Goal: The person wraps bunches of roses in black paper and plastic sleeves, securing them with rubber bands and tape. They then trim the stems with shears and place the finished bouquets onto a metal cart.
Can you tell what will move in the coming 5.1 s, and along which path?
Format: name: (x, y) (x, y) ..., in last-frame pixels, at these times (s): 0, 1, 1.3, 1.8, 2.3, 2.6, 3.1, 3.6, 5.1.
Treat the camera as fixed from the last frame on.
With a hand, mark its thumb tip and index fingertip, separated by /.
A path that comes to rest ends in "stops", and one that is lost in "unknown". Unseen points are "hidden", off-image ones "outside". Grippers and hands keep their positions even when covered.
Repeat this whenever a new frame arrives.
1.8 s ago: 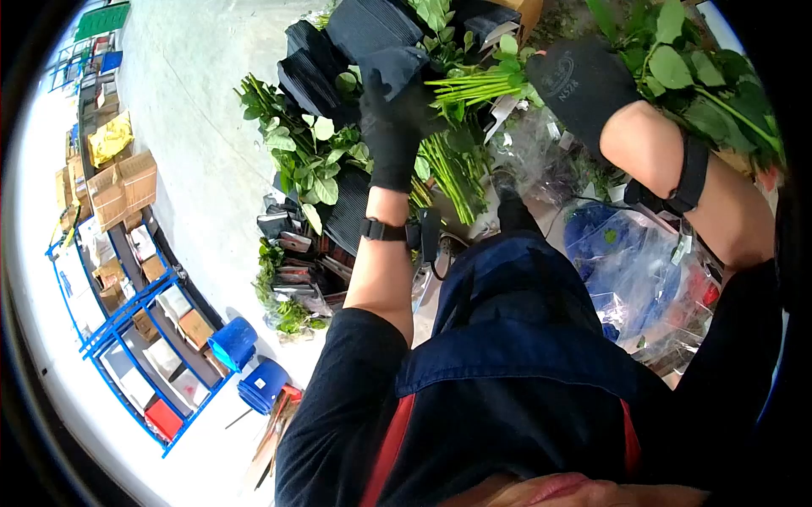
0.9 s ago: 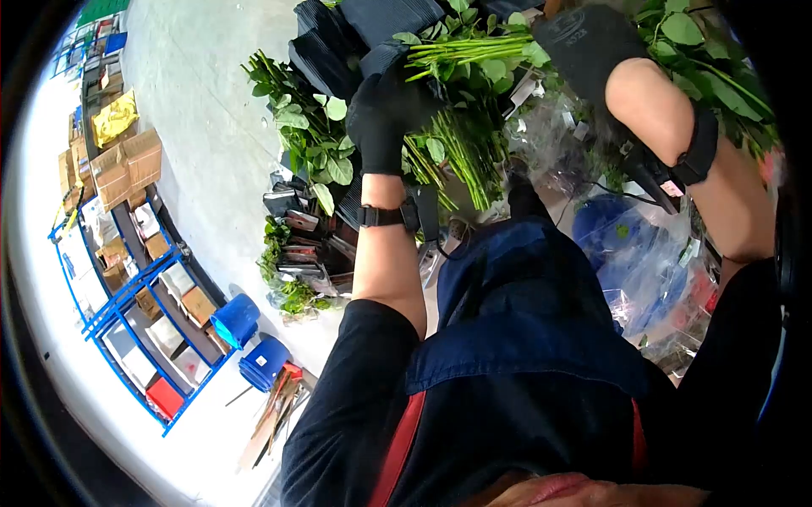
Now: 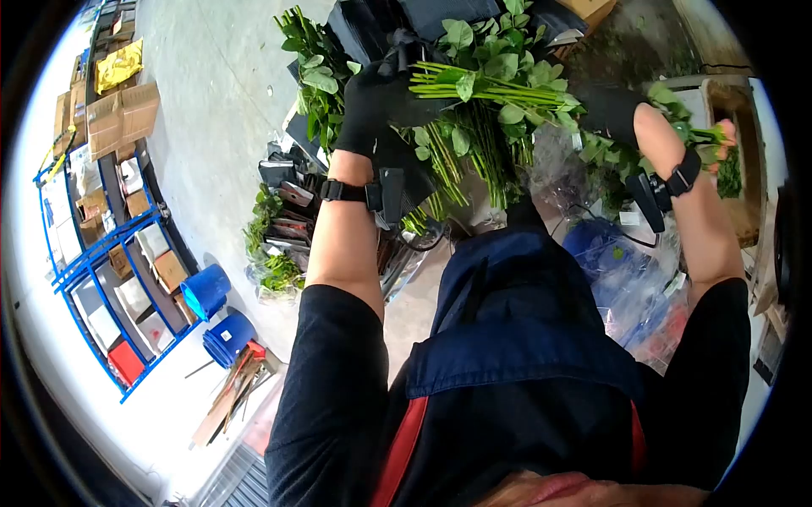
bunch of pink roses: (571, 114) (554, 137) (537, 121) (529, 148) (582, 132) (574, 189) (494, 122) (407, 64) hidden
black corrugated paper sheet: (403, 61) (505, 107) (523, 117) (540, 133) (593, 144) (589, 195) (499, 95) (486, 87) hidden
left hand: (403, 74)/(403, 69) (606, 158)/(600, 123) (410, 87)/(390, 68) (460, 78)/(455, 53) (511, 109)/(512, 73) (575, 141)/(560, 75) (341, 47)/outside (207, 12)/outside unknown
right hand: (582, 123)/(565, 92) (564, 127)/(551, 99) (573, 146)/(558, 114) (592, 153)/(575, 113) (628, 171)/(610, 122) (623, 179)/(603, 127) (684, 114)/(663, 87) (559, 121)/(552, 90) unknown

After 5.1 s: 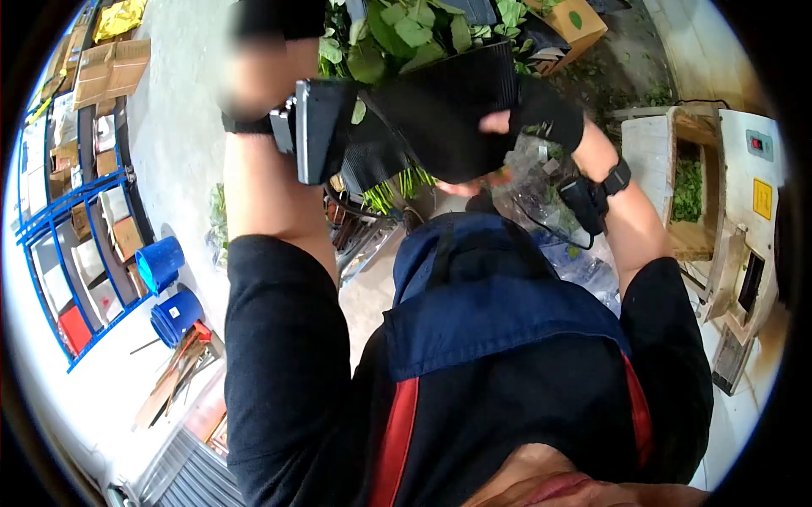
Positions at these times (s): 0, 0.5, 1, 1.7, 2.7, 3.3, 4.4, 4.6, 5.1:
bunch of pink roses: hidden hidden (364, 34) (331, 93) (395, 131) (364, 112) (356, 90) (359, 91) (371, 97)
black corrugated paper sheet: hidden hidden (425, 75) (413, 159) (416, 147) (395, 129) (390, 84) (390, 85) (399, 85)

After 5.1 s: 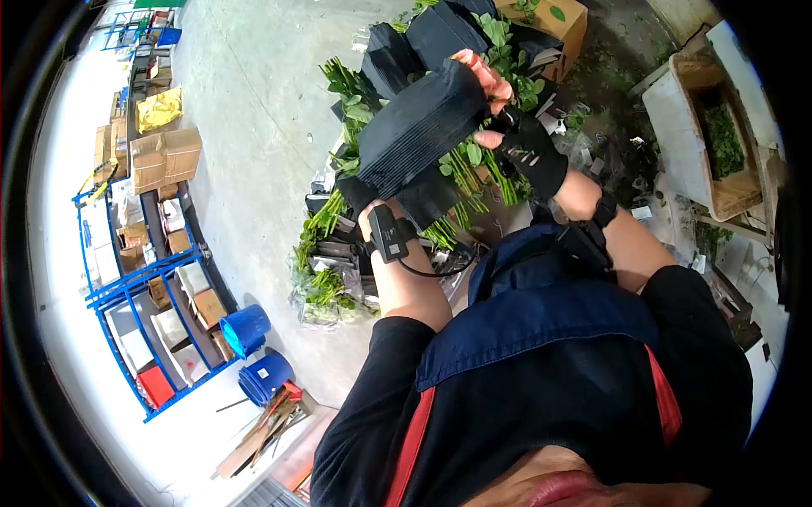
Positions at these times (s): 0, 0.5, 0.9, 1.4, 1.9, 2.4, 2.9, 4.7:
bunch of pink roses: (400, 146) (413, 142) (392, 154) (410, 190) (410, 120) (427, 122) (428, 124) (444, 97)
black corrugated paper sheet: (419, 129) (443, 134) (432, 147) (459, 198) (440, 132) (444, 130) (447, 130) (472, 133)
left hand: (338, 160)/(349, 144) (362, 150)/(356, 149) (332, 159)/(327, 159) (335, 172)/(338, 168) (387, 104)/(363, 96) (457, 149)/(450, 141) (453, 150)/(448, 145) (380, 45)/(385, 51)
right hand: (480, 135)/(476, 113) (510, 148)/(510, 132) (567, 121)/(565, 105) (546, 157)/(491, 127) (482, 129)/(477, 123) (478, 126)/(472, 118) (477, 121)/(456, 108) (539, 119)/(514, 82)

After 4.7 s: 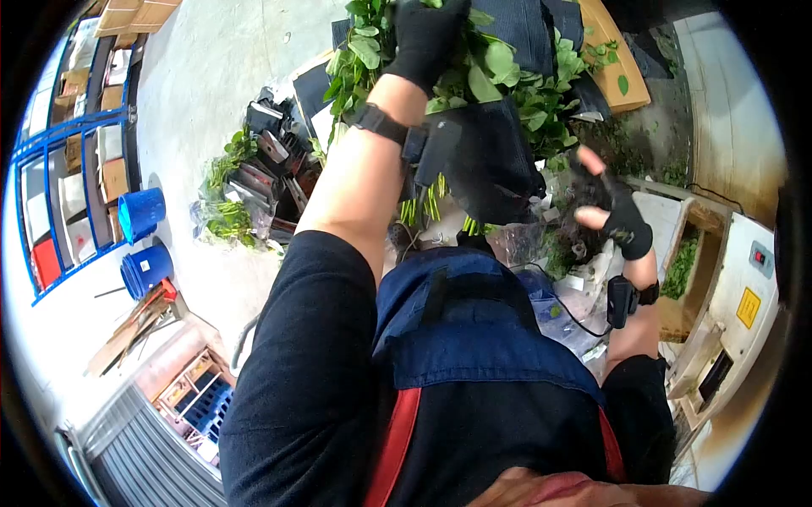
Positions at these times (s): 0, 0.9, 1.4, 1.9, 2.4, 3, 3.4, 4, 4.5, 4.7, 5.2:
bunch of pink roses: (472, 89) (505, 88) stops
black corrugated paper sheet: (488, 158) (517, 133) stops
rose bunch with black paper collar: hidden (235, 215) (235, 215) (234, 223) (224, 218) (176, 262) (199, 275) (278, 313) (475, 367) (472, 389) (444, 378)
clear plastic sleeve: hidden (228, 223) (228, 223) (232, 230) (226, 222) (193, 248) (252, 263) (407, 294) (533, 349) (526, 346) (567, 349)
left hand: outside/(460, 8) (248, 279)/(247, 267) (213, 319)/(211, 307) (219, 290)/(221, 284) (235, 263)/(223, 250) (126, 293)/(124, 284) unknown
right hand: (576, 210)/(575, 150) (535, 121)/(547, 117) (221, 260)/(206, 240) (240, 222)/(238, 203) (208, 233)/(209, 225) (122, 307)/(112, 291) unknown

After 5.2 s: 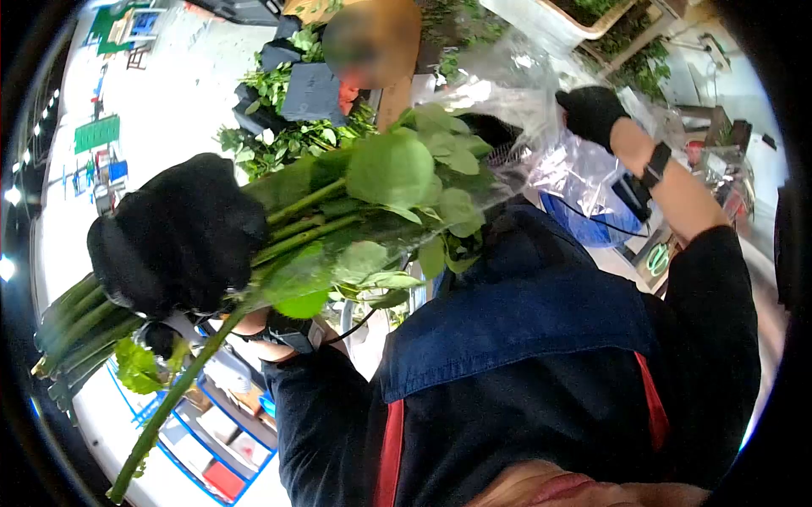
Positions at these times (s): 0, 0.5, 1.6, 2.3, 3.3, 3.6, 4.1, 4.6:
rose bunch with black paper collar: (336, 215) (284, 144) (323, 3) (332, 4) stops
clear plastic sleeve: (507, 108) (610, 129) (590, 176) hidden hidden hidden hidden hidden
rose bunch with black paper collar: hidden hidden hidden hidden (318, 343) (340, 327) (342, 317) (333, 318)
clear plastic sleeve: hidden hidden hidden hidden (304, 371) (324, 350) (322, 343) (313, 350)
left hand: (212, 257)/(196, 241) (174, 222)/(151, 212) outside (287, 273)/(273, 266) (322, 351)/(328, 353) (340, 322)/(335, 321) (340, 317)/(331, 320) (315, 319)/(326, 316)
right hand: (574, 116)/(568, 105) (678, 165)/(680, 153) (577, 187)/(571, 187) (553, 125)/(554, 121) (301, 332)/(301, 332) (316, 330)/(315, 327) (304, 315)/(296, 308) (310, 312)/(297, 303)

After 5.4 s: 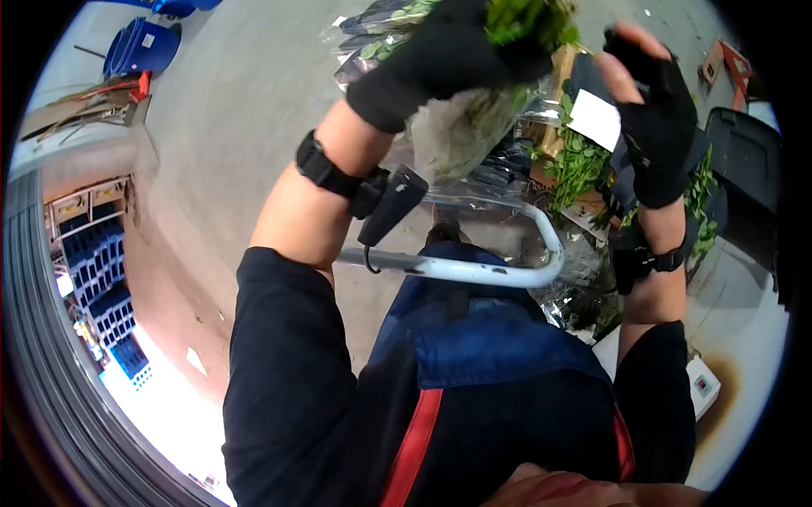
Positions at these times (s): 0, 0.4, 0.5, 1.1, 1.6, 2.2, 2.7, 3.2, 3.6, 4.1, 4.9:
rose bunch with black paper collar: (480, 89) (541, 122) (550, 128) (630, 190) (661, 204) (626, 140) (703, 110) (668, 195) (668, 195) (668, 195) hidden
clear plastic sleeve: (459, 127) (598, 271) (607, 283) (643, 343) (660, 447) (567, 340) (653, 409) hidden hidden hidden hidden
rose bunch in plastic sleeve: (433, 58) (433, 58) (433, 58) (433, 58) (433, 58) (433, 58) (433, 58) (433, 58) (433, 58) (433, 58) (470, 10)

